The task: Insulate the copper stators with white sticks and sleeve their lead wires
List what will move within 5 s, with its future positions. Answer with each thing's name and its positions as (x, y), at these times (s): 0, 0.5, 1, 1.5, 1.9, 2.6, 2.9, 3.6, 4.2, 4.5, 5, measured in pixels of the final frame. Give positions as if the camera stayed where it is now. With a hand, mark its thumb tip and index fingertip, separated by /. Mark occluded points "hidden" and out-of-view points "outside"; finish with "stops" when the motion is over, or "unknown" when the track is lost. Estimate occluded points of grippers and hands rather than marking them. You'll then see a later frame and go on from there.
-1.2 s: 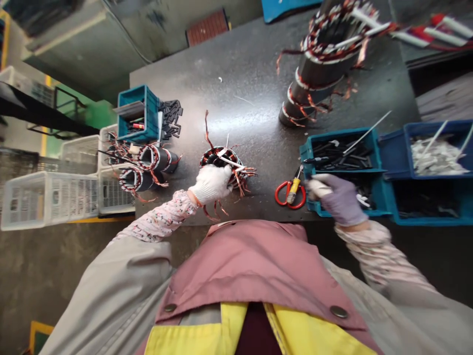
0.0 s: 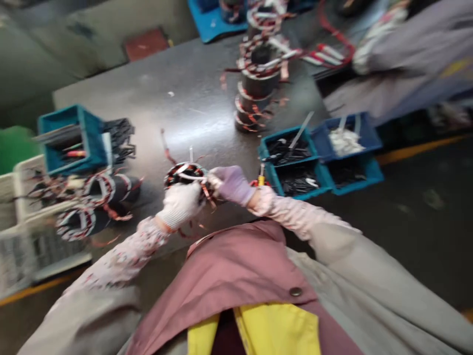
copper-wound stator: (186, 182) (185, 185) (192, 184) (197, 184) (197, 184) (187, 184) (188, 183) (195, 184) (189, 187) (189, 187) (188, 191)
short black insulating sleeve: (208, 178) (216, 178) (223, 178) (231, 178) (230, 178) hidden hidden (228, 182) (225, 186) (222, 189) (221, 194)
short black insulating sleeve: hidden hidden hidden (236, 184) (225, 184) hidden hidden (226, 186) (225, 188) stops
left hand: (203, 198)/(197, 190) (206, 198)/(191, 193) (210, 198)/(199, 193) (213, 199)/(205, 192) (213, 200)/(206, 193) (207, 199)/(194, 192) (206, 198)/(193, 192) (210, 200)/(201, 192) (208, 202)/(197, 195) (206, 203)/(194, 196) (207, 204)/(194, 201)
right hand: (202, 178)/(205, 186) (287, 179)/(290, 180) (275, 172)/(273, 174) (231, 182)/(236, 185) (230, 186)/(227, 184) (286, 176)/(282, 172) (284, 179)/(289, 179) (235, 182)/(239, 185) (229, 184)/(231, 184) (227, 189)/(228, 187) (227, 187)/(225, 185)

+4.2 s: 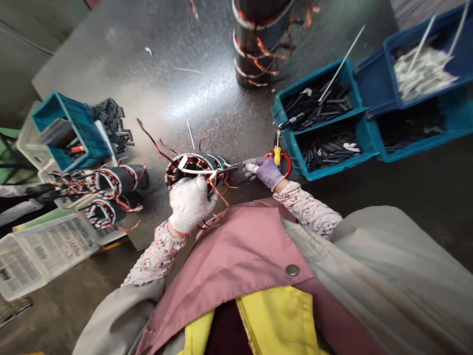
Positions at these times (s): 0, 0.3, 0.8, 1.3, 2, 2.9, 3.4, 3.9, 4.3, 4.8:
short black insulating sleeve: (230, 168) (227, 171) (226, 177) (230, 179) (231, 181) hidden hidden (234, 167) (233, 180) (237, 184)
left hand: (212, 189)/(200, 181) (210, 190)/(197, 183) (212, 191)/(199, 187) (213, 191)/(204, 188) (213, 193)/(206, 187) (210, 189)/(201, 191) (206, 186)/(208, 180) (214, 189)/(207, 184) (213, 193)/(207, 188) (214, 192)/(210, 184)

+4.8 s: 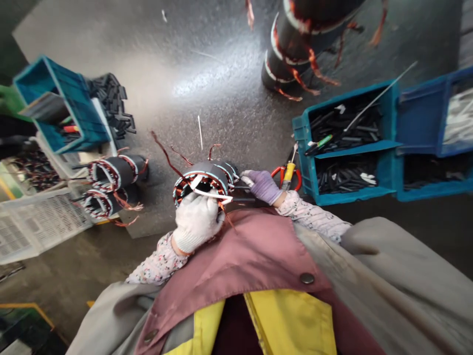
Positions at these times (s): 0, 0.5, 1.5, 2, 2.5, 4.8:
copper-wound stator: (201, 189) (193, 203) (197, 193) (196, 199) (200, 192) (200, 197)
left hand: (220, 205)/(217, 194) (195, 179)/(210, 164) (191, 178)/(190, 169) (194, 183)/(197, 178) (192, 202)/(202, 195) (204, 202)/(216, 193)
right hand: (245, 179)/(238, 180) (238, 183)/(232, 170) (209, 184)/(205, 173) (213, 203)/(206, 186) (213, 202)/(208, 189) (210, 187)/(197, 174)

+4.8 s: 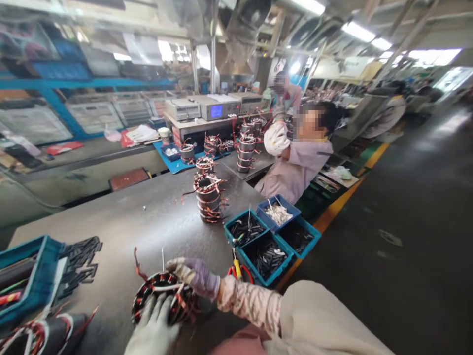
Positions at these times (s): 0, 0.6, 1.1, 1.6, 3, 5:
copper-wound stator: (161, 300) (124, 301) (133, 312) (128, 307) stops
copper-wound stator: hidden (168, 300) (168, 303) (170, 302) (167, 302) (149, 256)
left hand: (161, 334)/(176, 320) (124, 309)/(133, 300) (148, 310)/(152, 299) (176, 291)/(173, 293) (220, 330)/(213, 335) (179, 282)/(180, 291)
right hand: (172, 269)/(161, 277) (179, 274)/(179, 269) (173, 276)/(173, 281) (182, 313)/(175, 292) (181, 307)/(178, 308) (183, 311)/(178, 307)

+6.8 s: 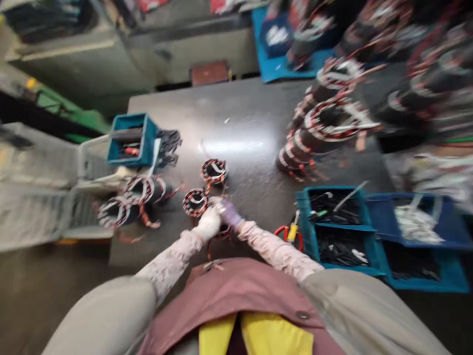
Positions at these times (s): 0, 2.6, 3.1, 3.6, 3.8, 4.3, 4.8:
black and green marker pen: (319, 213) (233, 202) (229, 191) (226, 233) (221, 229) (203, 214) (175, 247)
left hand: (226, 227)/(232, 223) (197, 272)/(205, 271) (186, 255)/(193, 258) (184, 259)/(192, 262) (181, 261)/(188, 266) (173, 262)/(181, 266) (181, 270)/(194, 244)
right hand: (214, 209)/(206, 210) (230, 196)/(241, 204) (228, 191)/(234, 192) (225, 235)/(233, 235) (222, 229)/(229, 230) (202, 217)/(209, 214) (180, 236)/(192, 237)

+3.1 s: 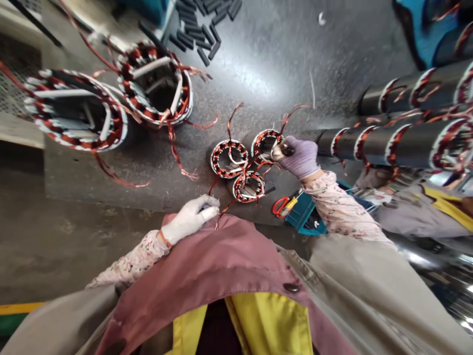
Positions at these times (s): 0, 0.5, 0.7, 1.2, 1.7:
black and green marker pen: (285, 149) (260, 193) (260, 189) (240, 163) (296, 240)
left hand: (217, 209)/(217, 208) (212, 211)/(212, 211) (208, 212)/(207, 214) (195, 210)/(197, 212) (234, 233)/(238, 203)
right hand: (277, 146)/(283, 150) (251, 191)/(257, 192) (254, 187)/(260, 189) (231, 164)/(240, 163) (280, 213)/(289, 216)

